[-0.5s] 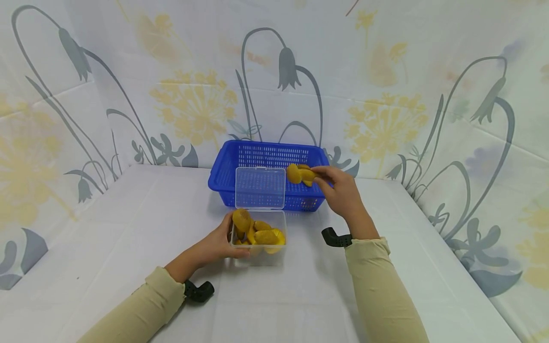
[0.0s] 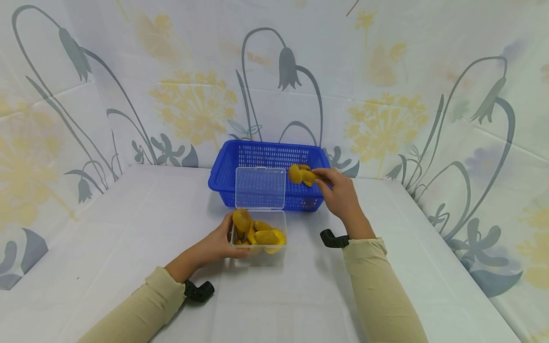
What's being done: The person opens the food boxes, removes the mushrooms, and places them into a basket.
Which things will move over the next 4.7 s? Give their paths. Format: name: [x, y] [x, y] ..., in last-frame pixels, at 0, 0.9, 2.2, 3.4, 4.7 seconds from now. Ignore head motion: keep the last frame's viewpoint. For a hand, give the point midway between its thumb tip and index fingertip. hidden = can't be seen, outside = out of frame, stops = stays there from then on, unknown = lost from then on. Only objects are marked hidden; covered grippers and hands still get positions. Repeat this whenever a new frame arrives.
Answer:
right hand: [316, 176] [311, 180] [305, 183] [286, 195] [270, 224]

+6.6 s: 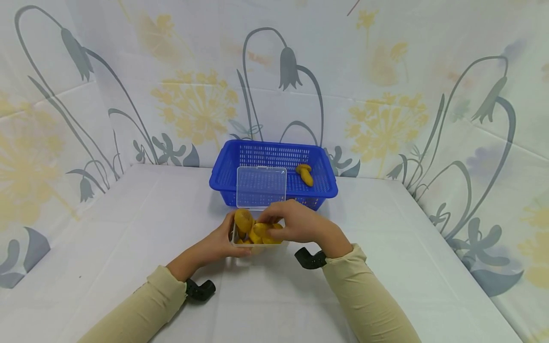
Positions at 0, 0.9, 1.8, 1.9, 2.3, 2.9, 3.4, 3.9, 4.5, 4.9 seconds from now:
small yellow mushroom: [265, 232] [274, 211] [290, 195] [291, 193] [297, 188] [302, 183] stops
right hand: [266, 229] [273, 211] [289, 192] [291, 191] [297, 186] [302, 182] [306, 180] stops

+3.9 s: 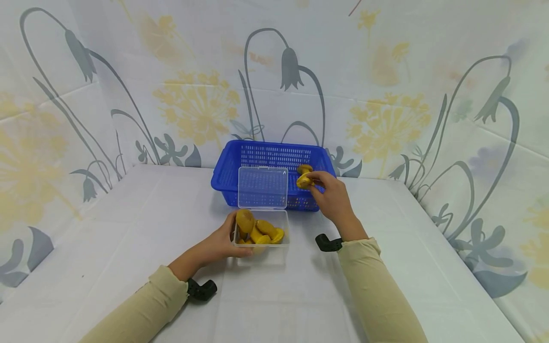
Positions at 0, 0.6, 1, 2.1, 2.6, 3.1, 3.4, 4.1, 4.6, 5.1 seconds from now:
right hand: [309, 181] [310, 182] [309, 182] [279, 197] [268, 203] [261, 210] [257, 212] [249, 220] [247, 224] [247, 225]

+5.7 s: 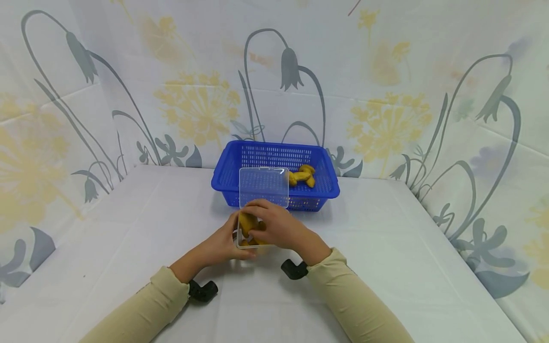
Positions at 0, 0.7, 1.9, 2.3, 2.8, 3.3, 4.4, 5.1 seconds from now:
large yellow-brown mushroom: [248, 224] [254, 216] [278, 190] [288, 184] [299, 179] [305, 177] [307, 181] [302, 182]
right hand: [248, 223] [256, 209] [282, 186] [294, 179] [307, 173] [312, 172] [314, 177] [315, 177]

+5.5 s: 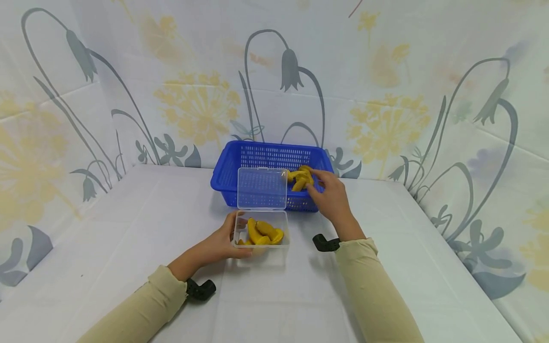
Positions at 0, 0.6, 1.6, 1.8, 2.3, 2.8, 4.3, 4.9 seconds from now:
yellow mushroom with brownish stem: [269, 231] [269, 231] [269, 231] [269, 231] [269, 231] [266, 230] [269, 222] [270, 216]
right hand: [311, 177] [295, 182] [277, 203] [273, 207] [265, 218] [260, 223] [262, 222] [267, 210]

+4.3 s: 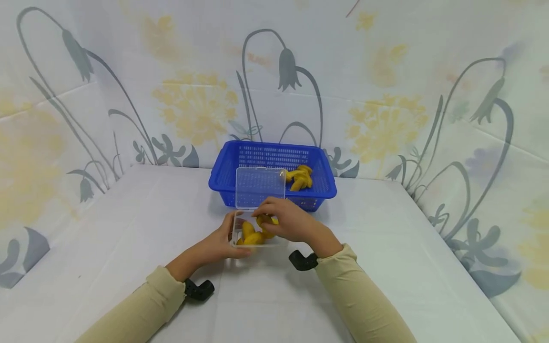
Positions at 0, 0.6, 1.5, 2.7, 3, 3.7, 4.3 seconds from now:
yellow mushroom with brownish stem: [267, 222] [268, 216] [275, 207] [290, 193] [295, 187] [300, 180] [301, 180]
right hand: [260, 222] [265, 210] [274, 198] [294, 182] [301, 176] [308, 172] [310, 179]

